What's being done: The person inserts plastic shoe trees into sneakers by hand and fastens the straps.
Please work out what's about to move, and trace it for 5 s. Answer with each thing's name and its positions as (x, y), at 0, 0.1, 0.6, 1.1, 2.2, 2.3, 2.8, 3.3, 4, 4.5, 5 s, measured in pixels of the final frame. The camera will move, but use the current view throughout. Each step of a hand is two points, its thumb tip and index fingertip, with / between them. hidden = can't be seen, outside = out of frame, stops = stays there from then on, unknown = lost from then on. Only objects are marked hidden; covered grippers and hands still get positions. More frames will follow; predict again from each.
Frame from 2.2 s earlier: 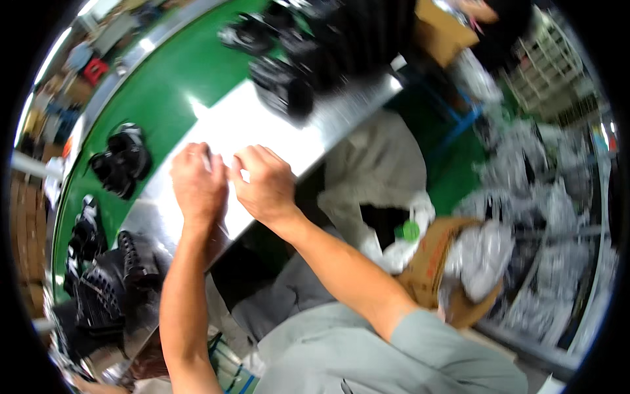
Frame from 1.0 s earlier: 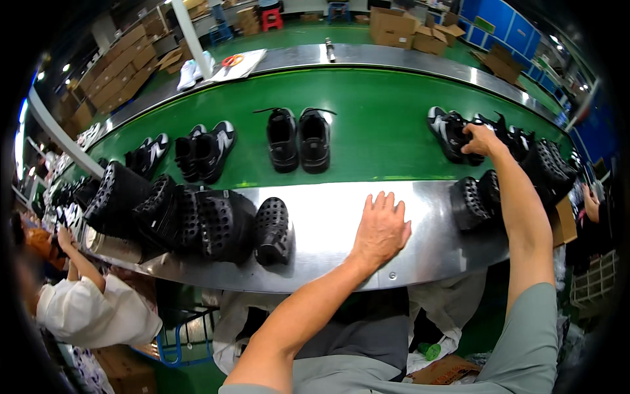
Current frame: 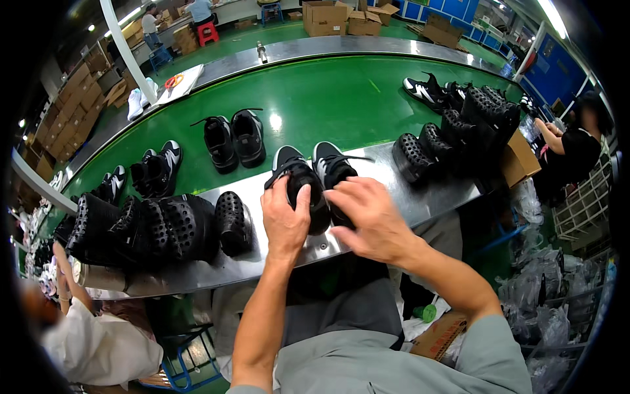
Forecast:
black and white sneaker: (300, 185) (311, 194) stops
black and white sneaker: (337, 179) (344, 185) (343, 198) (353, 193) (369, 209) (369, 211) (373, 208) (375, 191) (379, 201) (370, 206) (371, 196)
black perforated plastic shoe tree: (412, 154) (412, 154) (412, 154) (412, 154) (390, 200) (391, 213) hidden hidden hidden hidden hidden
left hand: (304, 187)/(287, 176) (300, 185)/(294, 181) (330, 158)/(325, 159) (338, 163)/(335, 153) (352, 167)/(352, 170) (358, 170)/(358, 171) (370, 167)/(371, 167) (378, 189)/(347, 149) (363, 165)/(367, 160) (358, 178)/(364, 168) (344, 202)/(349, 193)
right hand: (337, 230)/(333, 196) (374, 214)/(384, 196) (346, 175)/(347, 166) (359, 161)/(362, 164) (413, 204)/(430, 204) (409, 213)/(427, 209) (368, 187)/(382, 183) (383, 188)/(390, 175) (371, 188)/(382, 191) (362, 188)/(367, 182) (373, 180)/(379, 175)

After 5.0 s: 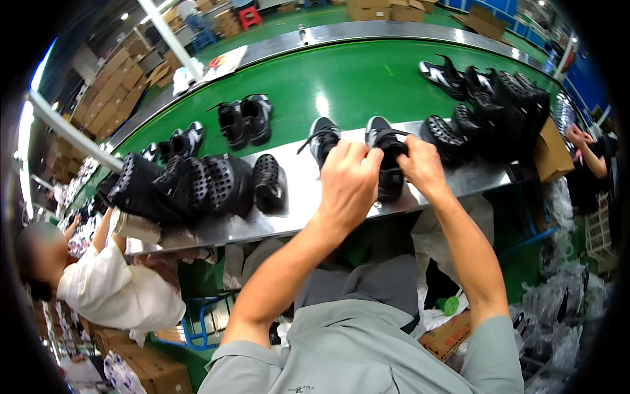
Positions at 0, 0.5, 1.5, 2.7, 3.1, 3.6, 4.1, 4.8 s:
black and white sneaker: (326, 146) (326, 146) (329, 156) (342, 168) (341, 171) (349, 171) (353, 242) (345, 267)
black perforated plastic shoe tree: (268, 179) (261, 164) (354, 177) hidden hidden hidden hidden hidden
left hand: (368, 168)/(372, 159) (274, 186)/(255, 175) (330, 152)/(324, 141) (331, 164)/(328, 145) (337, 166)/(343, 155) (332, 198)/(313, 169) (328, 262)/(339, 218) (324, 271)/(357, 230)
right hand: (400, 153)/(407, 149) (407, 136)/(425, 129) (369, 183)/(390, 181) (357, 165)/(367, 159) (350, 178)/(362, 171) (363, 196)/(370, 188) (372, 262)/(370, 236) (361, 267)/(366, 262)

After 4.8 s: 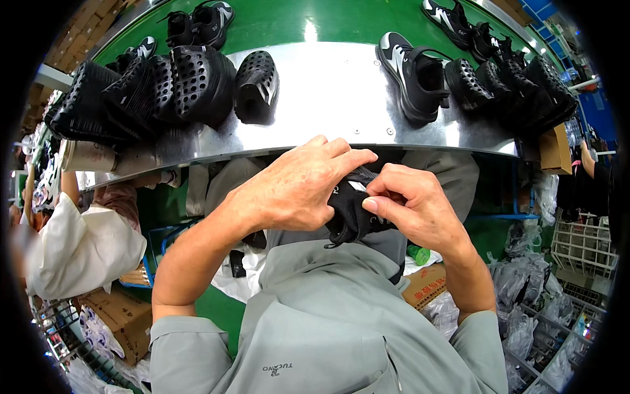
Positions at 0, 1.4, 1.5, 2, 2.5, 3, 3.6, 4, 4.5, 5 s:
black and white sneaker: (354, 202) (345, 89) (348, 87) (365, 57) (365, 57) (365, 57) (365, 57) (365, 57) (365, 57) (353, 57)
black and white sneaker: (414, 78) (414, 78) (414, 78) (403, 80) (401, 76) (406, 90) (405, 85) (404, 84) (412, 81) (393, 68)
left hand: (319, 203)/(368, 156) (317, 93)/(306, 92) (316, 93)/(305, 91) (393, 110)/(395, 88) (392, 82)/(370, 89) (391, 80)/(369, 91) (379, 75)/(367, 90) (382, 78)/(369, 89) (387, 78)/(388, 67) (356, 109)/(373, 84)
right hand: (371, 204)/(375, 198) (350, 90)/(357, 78) (352, 90)/(361, 78) (410, 92)/(420, 100) (382, 93)/(384, 104) (436, 76)/(422, 90) (407, 93)/(400, 106) (394, 99)/(391, 112) (396, 98)/(412, 92) (394, 79)/(399, 74)

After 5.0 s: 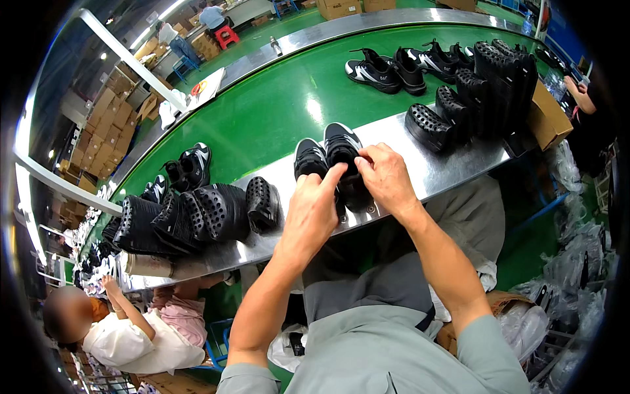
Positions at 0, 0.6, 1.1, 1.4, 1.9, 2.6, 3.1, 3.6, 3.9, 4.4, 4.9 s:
black and white sneaker: (311, 167) (262, 131) (252, 139) stops
black and white sneaker: (345, 161) (287, 121) (274, 126) stops
black and white sneaker: (372, 73) (372, 73) (372, 73) (358, 72) (301, 141) (297, 169) stops
black and white sneaker: (408, 71) (408, 71) (408, 71) (389, 65) (336, 126) (348, 180) (346, 173) (365, 191) (364, 183) (365, 172) (370, 166)
black perforated plastic shoe tree: (428, 123) (428, 123) (428, 123) (428, 123) (428, 123) (428, 123) (422, 118) (400, 167) (386, 164) hidden hidden
left hand: (335, 203)/(341, 176) (291, 141)/(282, 120) (363, 171)/(348, 152) (365, 174)/(350, 154) (328, 154)/(303, 135) (344, 148)/(338, 140) (344, 149)/(338, 140) (373, 151)/(368, 153) (366, 151)/(363, 151) (376, 162)/(349, 122) (367, 167)/(350, 144)
right hand: (360, 161)/(364, 153) (388, 178)/(394, 164) (372, 98)/(370, 73) (383, 91)/(385, 78) (338, 165)/(343, 155) (441, 118)/(466, 115) (431, 137)/(448, 130) (404, 159)/(428, 161) (384, 161)/(404, 154) (386, 168)/(403, 155) (387, 164)/(395, 159)

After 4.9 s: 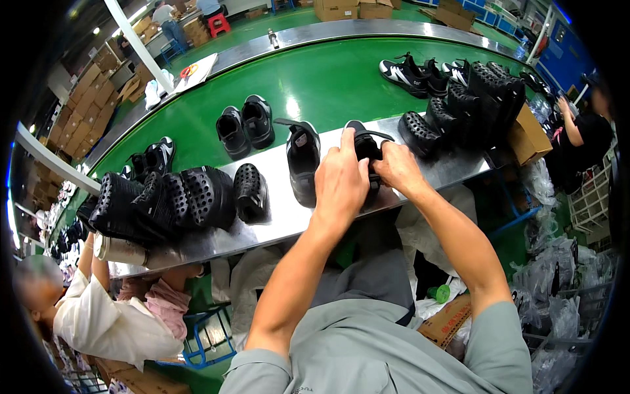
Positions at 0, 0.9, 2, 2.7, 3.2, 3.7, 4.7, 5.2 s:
black and white sneaker: (303, 163) (303, 163) (303, 163) (314, 165) (322, 174) (316, 174) (306, 177) (308, 170)
black and white sneaker: (364, 163) (352, 157) stops
black perforated plastic shoe tree: (249, 189) (246, 185) (278, 217) (338, 167) hidden hidden hidden hidden
left hand: (359, 164)/(345, 141) (252, 191)/(239, 192) (270, 189)/(263, 173) (316, 139)/(305, 138) (310, 145)/(304, 146) (315, 145)/(311, 143) (305, 171)/(306, 164) (301, 189)/(285, 179)
right hand: (375, 164)/(382, 160) (335, 190)/(350, 183) (301, 203)/(295, 217) (350, 172)/(370, 165) (323, 163)/(329, 146) (326, 166)/(340, 145) (321, 174)/(330, 168) (326, 190)/(335, 182)

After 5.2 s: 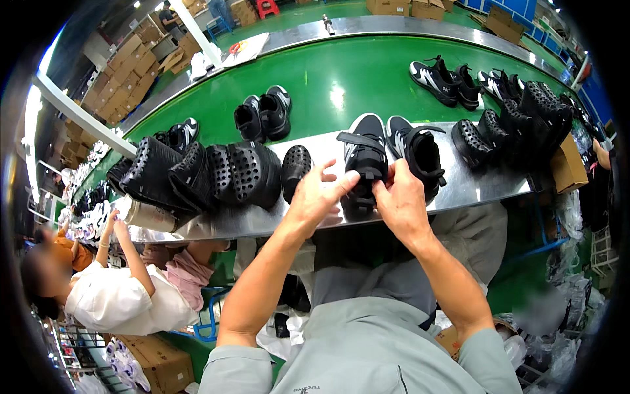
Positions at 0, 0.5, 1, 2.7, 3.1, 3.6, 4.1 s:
black and white sneaker: (364, 161) (386, 233) (382, 253) (366, 160) (346, 171) stops
left hand: (354, 179)/(335, 166) (350, 244)/(373, 207) (347, 253)/(385, 227) (371, 176)/(360, 167) (402, 166)/(395, 167) (411, 164)/(394, 163) (398, 165)/(380, 174)
right hand: (377, 184)/(387, 177) (408, 251)/(406, 234) (395, 250)/(394, 245) (438, 149)/(448, 140) (417, 162)/(428, 137) (414, 167)/(421, 151) (418, 176)/(410, 172)

